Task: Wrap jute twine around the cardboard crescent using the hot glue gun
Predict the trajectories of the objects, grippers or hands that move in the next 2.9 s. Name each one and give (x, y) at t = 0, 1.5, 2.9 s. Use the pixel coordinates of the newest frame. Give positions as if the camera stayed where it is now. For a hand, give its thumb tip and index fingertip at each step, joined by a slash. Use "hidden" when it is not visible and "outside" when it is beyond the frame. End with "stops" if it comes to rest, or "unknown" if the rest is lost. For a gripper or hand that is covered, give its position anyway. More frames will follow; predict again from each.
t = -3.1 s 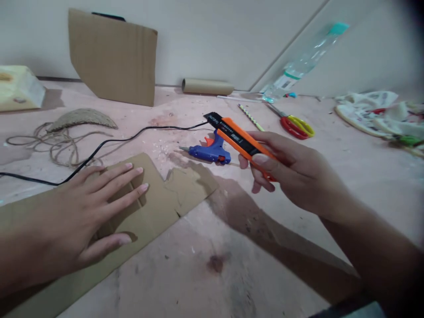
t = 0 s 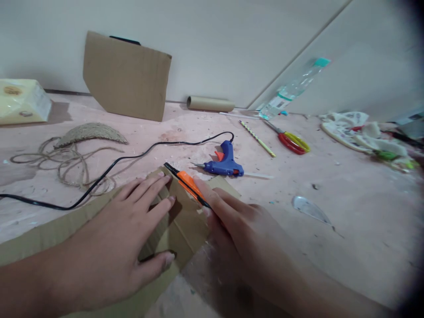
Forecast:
orange utility knife: (189, 185) (182, 185) (225, 251)
long brown cardboard sheet: (101, 253) (77, 274) (59, 282)
left hand: (167, 252)/(175, 200) (167, 237)/(168, 192) (166, 234)/(163, 189)
right hand: (212, 205)/(188, 186) (204, 214)/(184, 191) (264, 296)/(233, 243)

